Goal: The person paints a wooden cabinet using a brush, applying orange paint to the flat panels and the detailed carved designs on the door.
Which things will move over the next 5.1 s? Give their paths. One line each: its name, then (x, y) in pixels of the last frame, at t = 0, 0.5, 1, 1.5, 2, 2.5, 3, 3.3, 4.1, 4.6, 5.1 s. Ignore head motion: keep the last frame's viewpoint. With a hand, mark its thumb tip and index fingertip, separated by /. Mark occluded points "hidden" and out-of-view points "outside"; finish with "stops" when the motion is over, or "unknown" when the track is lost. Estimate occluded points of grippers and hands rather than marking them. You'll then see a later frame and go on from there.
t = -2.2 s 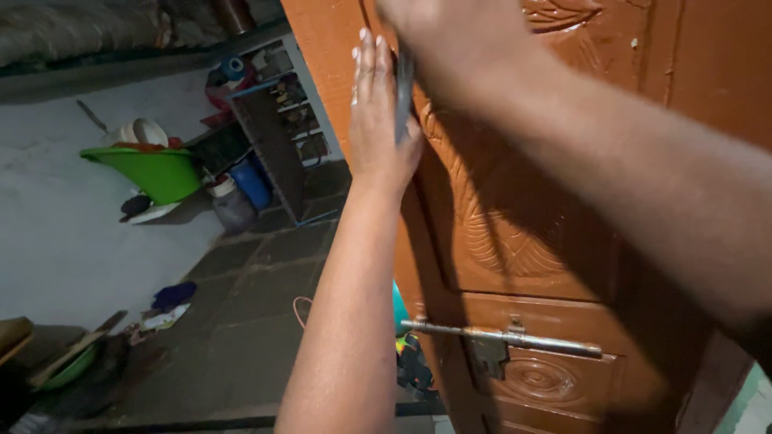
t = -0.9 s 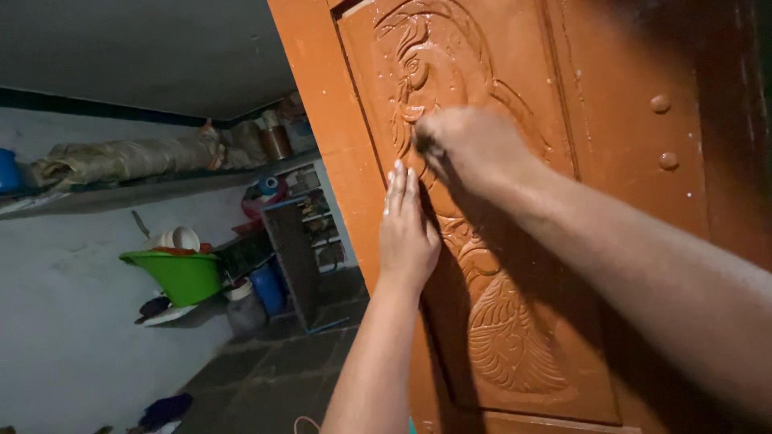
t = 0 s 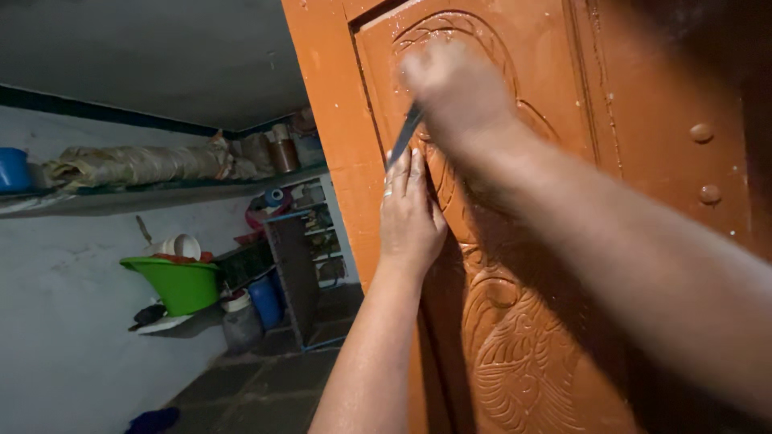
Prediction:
black long-handled brush: (413, 118) (513, 33) (465, 153) (442, 197) (430, 199) (443, 244) (522, 146) (608, 0) (647, 130) (671, 209) (646, 210)
left hand: (425, 197)/(416, 152) (433, 191)/(424, 145) (423, 200)/(405, 157) (402, 212)/(387, 166) (391, 213)/(372, 177) (389, 218)/(374, 183) (459, 192)/(454, 139) (478, 181)/(480, 124) (542, 158)/(546, 109) (545, 165)/(545, 115) (530, 193)/(541, 141)
right hand: (423, 92)/(412, 78) (492, 57)/(483, 42) (462, 131)/(448, 122) (443, 166)/(433, 161) (434, 204)/(427, 208) (449, 246)/(442, 247) (521, 159)/(511, 151) (574, 15)/(578, 21) unknown

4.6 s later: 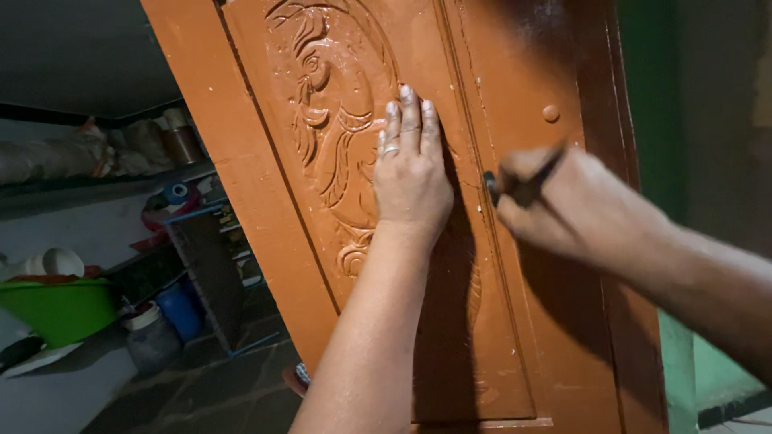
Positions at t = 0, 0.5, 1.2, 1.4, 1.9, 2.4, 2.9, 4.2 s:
black long-handled brush: (526, 184) (506, 187) (549, 196) (565, 191) (522, 208) (516, 176) (467, 225) (476, 236)
left hand: (429, 148)/(424, 100) (418, 176)/(422, 125) (417, 185)/(422, 142) (418, 187)/(421, 142) (420, 201)/(422, 156) (402, 237)/(393, 192) (392, 234)/(377, 199) (362, 247)/(369, 204)
right hand: (502, 188)/(507, 183) (488, 193)/(472, 175) (511, 213)/(505, 199) (511, 222)/(505, 202) (486, 222)/(476, 206) (464, 200)/(458, 187) (440, 241)/(438, 227) (433, 258)/(425, 242)

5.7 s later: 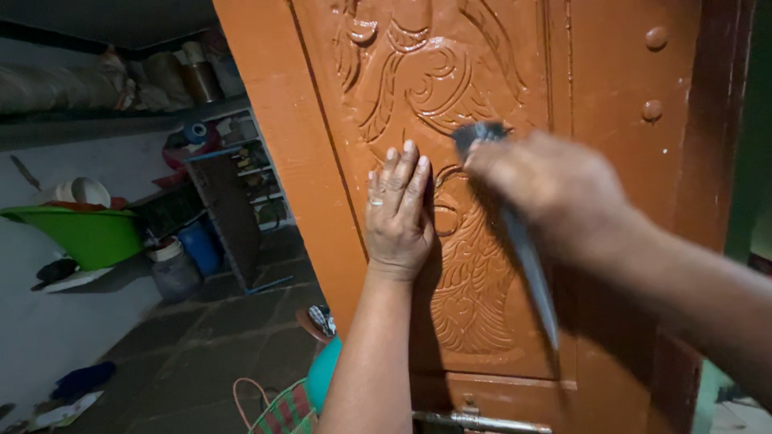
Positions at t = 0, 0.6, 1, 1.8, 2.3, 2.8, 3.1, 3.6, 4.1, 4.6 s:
black long-handled brush: (513, 223) (466, 93) (447, 67) (505, 155) (586, 195) (706, 75) (660, 255) (618, 335) (608, 306) (549, 305)
left hand: (416, 192)/(424, 157) (412, 195)/(421, 157) (410, 197)/(422, 158) (415, 193)/(424, 155) (475, 168)/(464, 120) (469, 182)/(462, 124) (459, 189)/(454, 132) (457, 192)/(447, 138) (454, 199)/(448, 143) (441, 212)/(437, 169)
right hand: (495, 184)/(473, 164) (511, 144)/(509, 132) (485, 123)/(492, 111) (513, 164)/(500, 155) (579, 145)/(566, 130) (664, 87)/(670, 68) (645, 227)/(619, 197) (599, 298)/(570, 278) (565, 272)/(552, 253) (517, 272)/(497, 240)

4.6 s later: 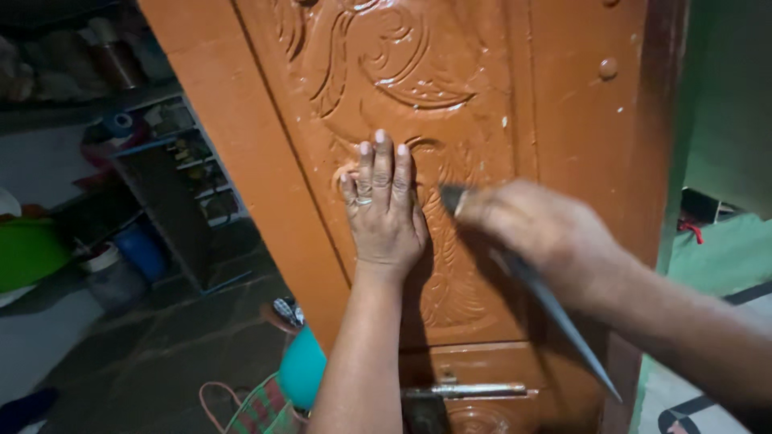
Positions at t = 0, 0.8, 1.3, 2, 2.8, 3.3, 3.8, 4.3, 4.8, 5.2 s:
black long-handled brush: (525, 275) (435, 246) (363, 199) (288, 46) (212, 91) outside outside outside (223, 139) (265, 249)
orange carved wooden door: (464, 181) (454, 184) (451, 189) (428, 187) (367, 176) (313, 193) (296, 189) (296, 189) (296, 189) (313, 213)
left hand: (406, 189)/(398, 144) (388, 231)/(358, 192) (388, 235)/(348, 199) (387, 245)/(352, 206) (317, 162)/(295, 121) (277, 110)/(223, 49) (280, 117)/(227, 61) (267, 138)/(221, 93) (240, 206)/(233, 188) (165, 172)/(147, 129)
right hand: (489, 244)/(468, 214) (419, 226)/(387, 203) (371, 207)/(340, 186) (277, 78)/(258, 65) (208, 93)/(174, 81) outside outside (119, 6)/outside (205, 159)/(183, 142) (256, 224)/(230, 216)

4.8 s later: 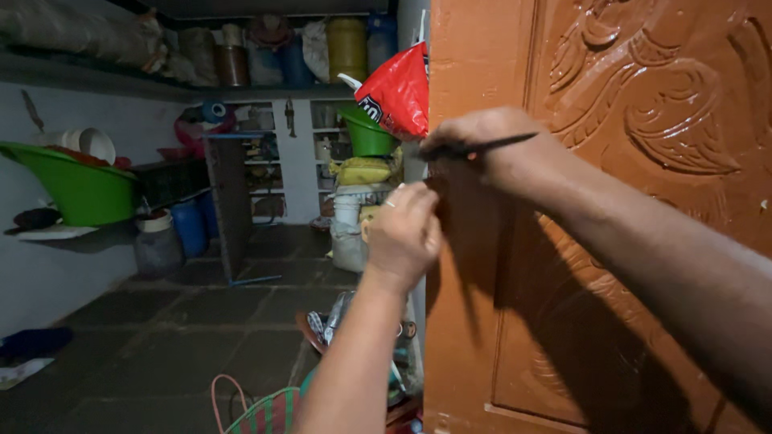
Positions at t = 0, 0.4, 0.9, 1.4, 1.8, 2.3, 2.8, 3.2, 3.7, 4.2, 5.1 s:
black long-handled brush: (470, 148) (458, 262) (511, 156) (488, 154) (562, 194) (561, 253) (572, 273) (535, 345) (520, 377) (486, 372) (503, 252)
orange carved wooden door: (609, 235) (620, 241) (633, 240) (628, 237) (641, 239) (633, 243) (632, 250) (632, 250) (632, 250) (617, 259) (620, 263)
left hand: (428, 214)/(432, 195) (400, 164)/(415, 122) (397, 153)/(402, 121) (412, 141)/(417, 109) (461, 137)/(471, 102) (468, 178)/(487, 125) (501, 189)/(510, 134) (509, 201)/(523, 141) (503, 208)/(516, 150) (457, 205)/(477, 148) (511, 268)/(513, 253)
right hand: (445, 162)/(429, 142) (457, 235)/(435, 221) (500, 132)/(483, 110) (482, 138)/(466, 118) (539, 175)/(517, 144) (530, 247)/(517, 224) (532, 256)/(530, 230) (509, 326)/(506, 303) (507, 347)/(485, 310) (485, 339)/(467, 312) (596, 252)/(616, 231)

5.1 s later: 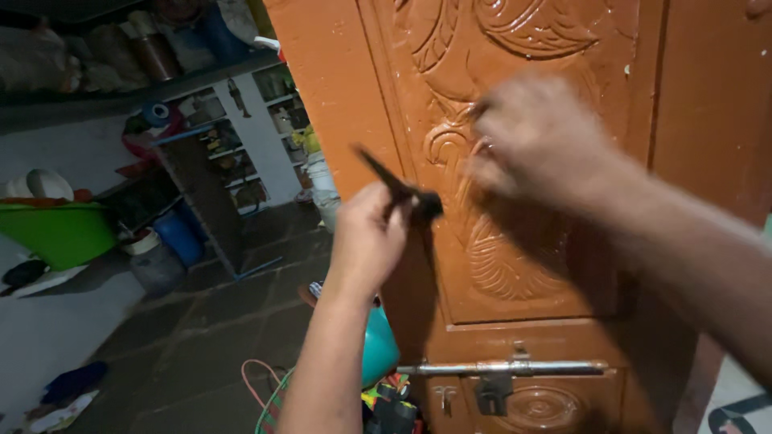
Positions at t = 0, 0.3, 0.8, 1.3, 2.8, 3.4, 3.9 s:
black long-handled brush: (398, 188) (430, 206) (437, 150) (403, 144) (399, 241) (467, 247) (465, 290)
left hand: (410, 202)/(408, 187) (416, 187)/(427, 152) (439, 153)/(448, 129) (450, 117)/(447, 95) (437, 208)/(428, 194) (474, 239)/(472, 227) (475, 258)/(474, 242)
right hand: (489, 162)/(501, 136) (580, 68)/(597, 24) (569, 66)/(593, 17) (562, 64)/(589, 16) (564, 70)/(588, 28) (529, 144)/(528, 74) (531, 150)/(530, 79)

